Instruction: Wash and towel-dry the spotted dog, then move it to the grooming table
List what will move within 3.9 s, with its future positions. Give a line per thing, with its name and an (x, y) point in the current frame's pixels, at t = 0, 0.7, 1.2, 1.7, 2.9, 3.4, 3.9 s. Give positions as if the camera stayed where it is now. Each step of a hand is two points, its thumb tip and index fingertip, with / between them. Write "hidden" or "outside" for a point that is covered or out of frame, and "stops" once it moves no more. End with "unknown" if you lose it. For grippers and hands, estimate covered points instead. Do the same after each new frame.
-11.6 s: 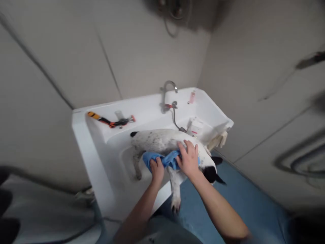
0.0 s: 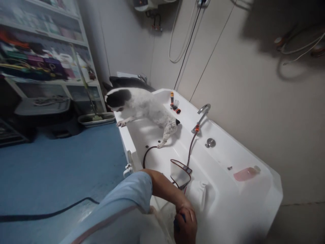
blue towel: (180, 218) (180, 204) (179, 195) (150, 163) (137, 122) (151, 117) (128, 127)
right hand: (179, 221)/(174, 217) (174, 224)/(172, 228) (190, 184)/(189, 185) (157, 160)/(164, 159) (150, 97)/(152, 93) (144, 108)/(146, 108) (115, 108)/(117, 108)

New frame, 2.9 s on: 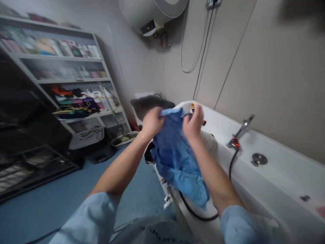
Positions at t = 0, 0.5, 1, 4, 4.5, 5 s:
blue towel: (178, 155) (183, 139) (164, 155) hidden hidden (193, 160)
left hand: (164, 120)/(162, 114) (175, 169)/(177, 162) (145, 158)/(147, 160) (167, 128)/(164, 122) (169, 120)/(164, 115) (179, 120)/(173, 115)
right hand: (184, 122)/(185, 116) (174, 130)/(176, 128) (149, 137)/(149, 136) unknown

